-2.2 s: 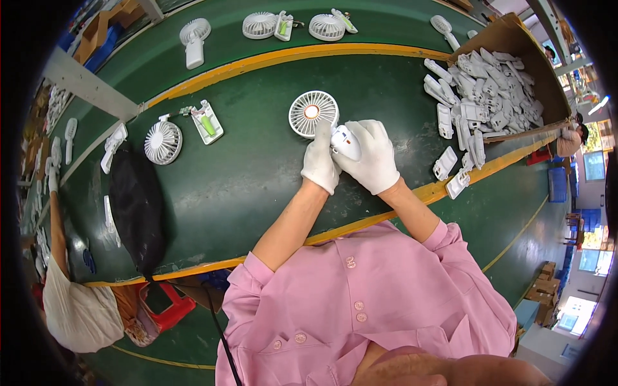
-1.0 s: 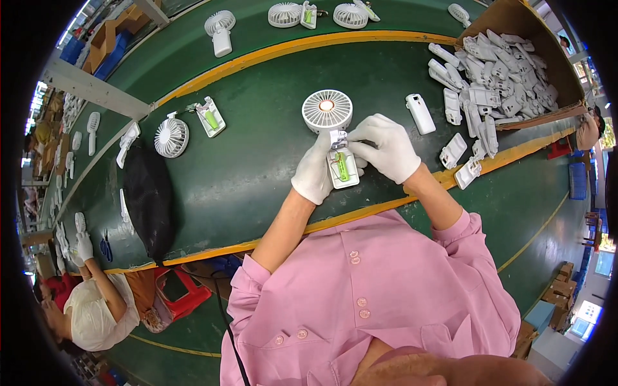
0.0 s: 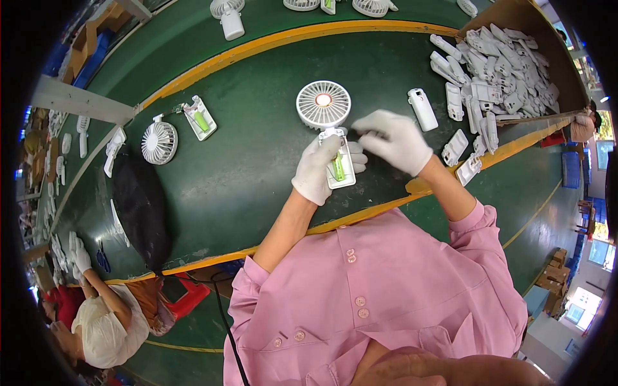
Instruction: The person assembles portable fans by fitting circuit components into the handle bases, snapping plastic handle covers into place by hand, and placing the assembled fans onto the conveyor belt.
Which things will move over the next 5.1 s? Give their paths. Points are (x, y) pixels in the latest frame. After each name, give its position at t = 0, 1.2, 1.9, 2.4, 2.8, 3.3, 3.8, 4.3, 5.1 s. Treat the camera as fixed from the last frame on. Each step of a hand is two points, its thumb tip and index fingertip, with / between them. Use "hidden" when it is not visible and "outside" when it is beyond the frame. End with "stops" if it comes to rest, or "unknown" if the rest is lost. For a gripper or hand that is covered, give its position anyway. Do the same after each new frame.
white portable fan: (331, 130) (336, 125) (338, 124) (338, 120) (341, 121) (339, 120) (338, 122) (334, 121) (313, 112)
white plastic handle cover: (422, 109) (363, 137) (368, 135) (351, 146) (352, 147) (352, 152) (358, 146) (352, 143) (346, 133)
left hand: (337, 138)/(349, 137) (340, 127)/(349, 126) (343, 127)/(356, 124) (312, 118)/(352, 114) (317, 120)/(360, 123) (346, 127)/(353, 121) (354, 139)/(356, 118) (352, 132)/(354, 127) (337, 121)/(336, 111)
right hand: (369, 137)/(365, 125) (362, 160)/(350, 136) (369, 162)/(364, 134) (355, 165)/(356, 117) (356, 172)/(351, 124) (354, 178)/(353, 128) (349, 160)/(349, 135) (339, 151)/(348, 140) (334, 143)/(342, 142)

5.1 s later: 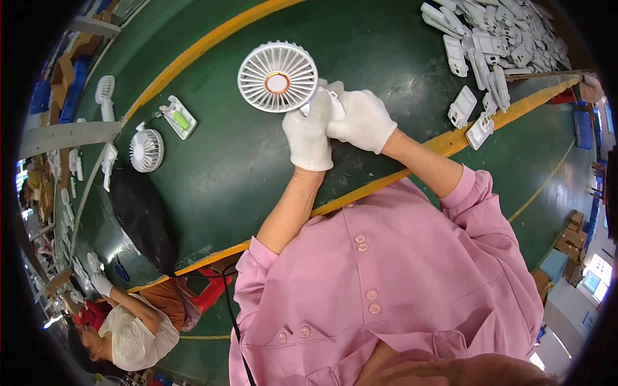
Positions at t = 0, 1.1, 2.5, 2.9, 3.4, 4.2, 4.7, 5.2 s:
white portable fan: (293, 89) (310, 88) (321, 94) (307, 89) (313, 97) (317, 115) (316, 114) (312, 107)
white plastic handle cover: (330, 106) (340, 119) (340, 129) (334, 119) (341, 101) (424, 45) stops
left hand: (320, 94)/(319, 83) (304, 95)/(318, 86) (321, 106)/(325, 90) (296, 99)/(317, 84) (310, 84)/(332, 79) (311, 110)/(336, 106) (324, 119)/(336, 110) (319, 110)/(327, 104)
right hand: (321, 119)/(332, 115) (343, 88)/(322, 120) (344, 66)/(335, 83) (338, 97)/(325, 103) (335, 115)/(339, 83) (337, 121)/(333, 113) (334, 124)/(334, 118) (475, 123)/(488, 113)

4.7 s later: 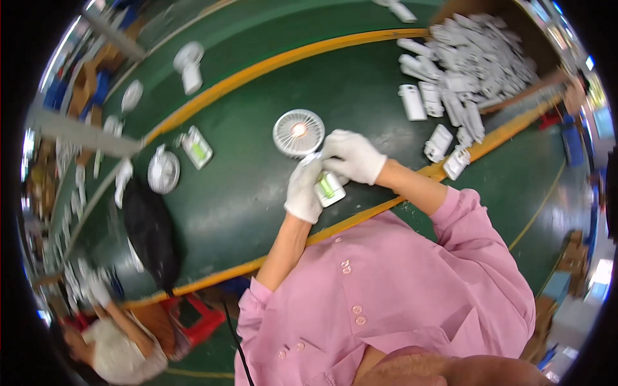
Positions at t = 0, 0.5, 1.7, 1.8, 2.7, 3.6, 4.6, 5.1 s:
white portable fan: (310, 155) (307, 149) (306, 138) (306, 138) (306, 134) (308, 137) (309, 133) (321, 134)
white plastic handle cover: (457, 162) (452, 161) (328, 137) (328, 137) (332, 131) (321, 142) (324, 152) (330, 155)
left hand: (316, 159)/(327, 152) (312, 152)/(319, 147) (310, 142)/(321, 140) (310, 141)/(321, 139) (305, 133)/(321, 134) (317, 139)/(323, 134) (325, 168)/(328, 131) (334, 144)/(336, 137)
right hand: (325, 163)/(325, 159) (450, 154)/(462, 144) (333, 154)/(330, 144) (334, 157)/(329, 139) (340, 153)/(341, 125) (334, 160)/(321, 124) (336, 174)/(322, 133) (340, 184)/(337, 152)

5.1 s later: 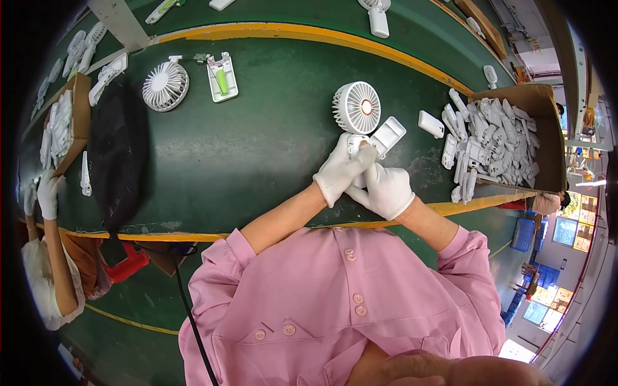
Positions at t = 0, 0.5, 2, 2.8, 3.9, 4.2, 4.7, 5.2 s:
white portable fan: (358, 133) (342, 127) (318, 106) (335, 100) (335, 95) (347, 103) (323, 110) (323, 117)
white plastic handle cover: (359, 157) (353, 156) (334, 126) (348, 127) (341, 127) (347, 136) (337, 126) (358, 121)
left hand: (370, 151)/(369, 143) (354, 138)/(363, 134) (339, 122)/(340, 112) (332, 110)/(346, 96) (327, 107)/(331, 93) (343, 114)/(350, 104) (329, 106)/(342, 109) (323, 100)/(336, 101)
right hand: (350, 186)/(364, 157) (355, 173)/(369, 141) (320, 143)/(325, 132) (365, 121)/(349, 138) (368, 122)/(330, 133) (371, 122)/(337, 129) (335, 136)/(347, 112) (350, 131)/(372, 109)

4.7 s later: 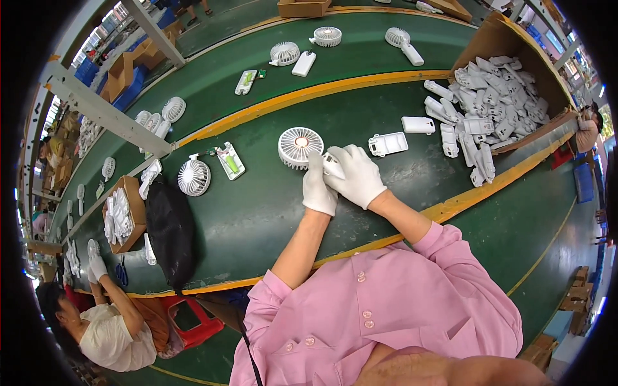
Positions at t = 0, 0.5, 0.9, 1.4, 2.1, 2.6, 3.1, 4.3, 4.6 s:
white portable fan: (312, 158) (317, 163) (327, 172) (332, 182) (333, 182) (334, 181) (334, 177) (337, 175) (339, 174)
white plastic handle cover: (333, 166) (346, 155) (428, 144) stops
white plastic handle cover: (388, 144) (388, 144) (388, 144) (388, 144) (388, 144) (388, 144) (388, 144) (358, 178) (361, 180)
left hand: (314, 154)/(330, 151) (309, 150)/(323, 147) (315, 160)/(341, 167) (326, 177)/(348, 180) (318, 179)/(348, 188) (317, 176)/(349, 188) (337, 179)/(348, 183) (341, 174)/(348, 174) (343, 175)/(351, 171)
right hand: (330, 175)/(332, 152) (336, 166)/(347, 140) (384, 150)/(388, 133) (347, 191)/(348, 190) (345, 188)/(349, 189) (344, 185)/(345, 185) (346, 186)/(346, 183) (360, 200)/(352, 187) (362, 204)/(355, 186)

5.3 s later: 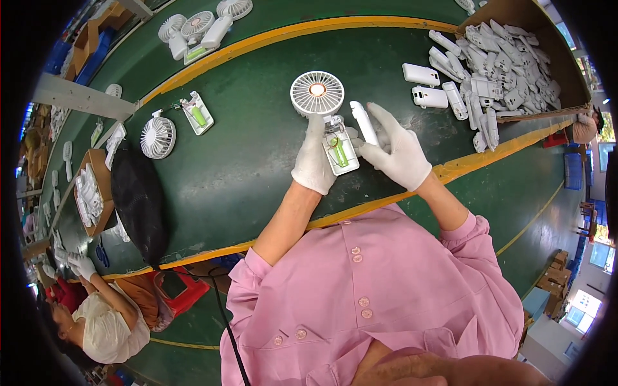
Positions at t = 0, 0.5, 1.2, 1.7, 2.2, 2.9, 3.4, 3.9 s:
white portable fan: (327, 121) (333, 113) (328, 117) (326, 117) (329, 120) (325, 118) (331, 112) (337, 110)
white plastic handle cover: (364, 124) (343, 138) (370, 120) (359, 94) (359, 94) (361, 106) (346, 123) (344, 130)
left hand: (315, 112)/(344, 116) (306, 112)/(352, 111) (337, 122)/(344, 118) (327, 123)/(344, 123) (335, 128)/(345, 124) (334, 121)/(339, 120) (344, 124)/(342, 112) (350, 119)/(349, 113)
right hand: (362, 150)/(372, 109) (348, 154)/(349, 111) (373, 138)/(379, 111) (360, 119)/(359, 108) (345, 127)/(347, 125) (366, 121)/(372, 96) (354, 142)/(352, 110) (355, 152)/(345, 108)

